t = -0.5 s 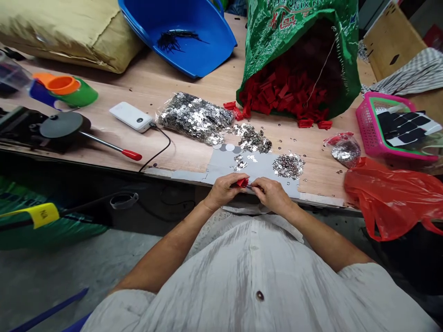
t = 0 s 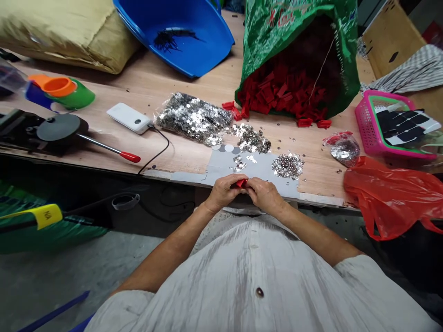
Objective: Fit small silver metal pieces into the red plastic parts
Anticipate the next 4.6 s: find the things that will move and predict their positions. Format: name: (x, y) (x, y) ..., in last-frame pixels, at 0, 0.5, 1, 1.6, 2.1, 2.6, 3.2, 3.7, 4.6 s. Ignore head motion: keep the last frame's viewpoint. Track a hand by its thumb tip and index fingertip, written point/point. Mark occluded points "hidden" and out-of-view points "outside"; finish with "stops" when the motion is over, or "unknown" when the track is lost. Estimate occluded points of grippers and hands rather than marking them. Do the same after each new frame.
red plastic part: (241, 184) (241, 186) (249, 191) (246, 196) (245, 193) (249, 192) (254, 187) (254, 189) (249, 186)
left hand: (248, 191)/(249, 180) (249, 191)/(243, 180) (244, 182)/(246, 186) (246, 193)/(242, 189) (246, 193)/(244, 182) (249, 192)/(248, 179) (255, 190)/(254, 171) (258, 194)/(256, 175) (255, 195)/(251, 181)
right hand: (250, 189)/(246, 188) (266, 189)/(259, 182) (253, 198)/(250, 185) (272, 184)/(269, 175) (293, 171)/(290, 171) (290, 172)/(290, 172) (270, 190)/(264, 189) (265, 198)/(262, 200) (269, 189)/(259, 181)

